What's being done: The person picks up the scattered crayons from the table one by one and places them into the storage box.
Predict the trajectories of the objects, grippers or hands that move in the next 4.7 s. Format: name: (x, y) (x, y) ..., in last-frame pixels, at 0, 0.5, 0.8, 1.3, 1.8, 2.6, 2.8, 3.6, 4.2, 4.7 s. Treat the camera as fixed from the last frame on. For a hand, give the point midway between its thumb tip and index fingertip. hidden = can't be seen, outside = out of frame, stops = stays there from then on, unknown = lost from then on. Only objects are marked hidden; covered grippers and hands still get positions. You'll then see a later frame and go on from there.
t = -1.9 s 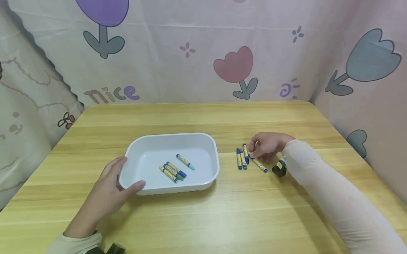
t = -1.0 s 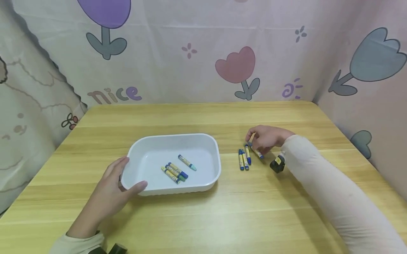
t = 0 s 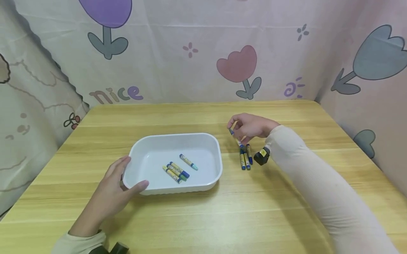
yellow-wrapped crayon with gray tip: (237, 139) (229, 138) (222, 138) (208, 138) (193, 144) (185, 157) (186, 160) (182, 168) stops
right hand: (227, 133) (218, 131) (212, 132) (196, 133) (180, 139) (173, 155) (174, 158) (180, 142) (209, 131) (232, 135)

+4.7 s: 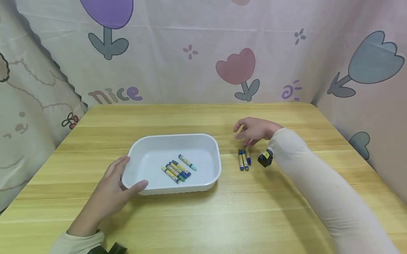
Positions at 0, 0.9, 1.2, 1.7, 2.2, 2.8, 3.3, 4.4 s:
yellow-wrapped crayon with dark blue tip: (248, 156) (247, 156) (248, 155) (248, 146) (238, 140) (226, 137) (215, 139) (192, 150)
right hand: (231, 135) (243, 151) (243, 148) (237, 142) (226, 135) (214, 132) (202, 135) (179, 146)

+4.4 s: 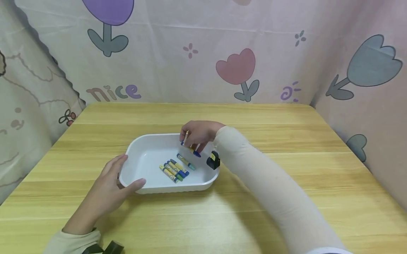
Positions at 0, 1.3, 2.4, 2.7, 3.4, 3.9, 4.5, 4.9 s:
yellow-wrapped crayon with slate tip: (244, 161) (244, 161) (246, 151) (245, 145) (228, 135) (213, 137) (196, 142) (188, 149)
right hand: (178, 146) (227, 138) (239, 146) (235, 140) (216, 132) (200, 134) (182, 140) (175, 148)

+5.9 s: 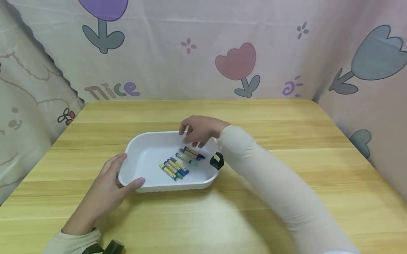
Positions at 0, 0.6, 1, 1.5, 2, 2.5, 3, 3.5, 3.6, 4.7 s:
yellow-wrapped crayon with teal-blue tip: (240, 161) (240, 161) (240, 161) (240, 159) (242, 150) (233, 140) (220, 138) (201, 140) (198, 141) (182, 156)
right hand: (177, 140) (208, 130) (224, 140) (234, 151) (232, 144) (221, 135) (206, 134) (186, 137) (184, 137) (170, 155)

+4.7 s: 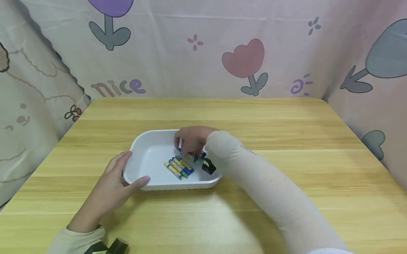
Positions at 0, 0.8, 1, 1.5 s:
right hand: (175, 154) (198, 128) (214, 126) (260, 146)

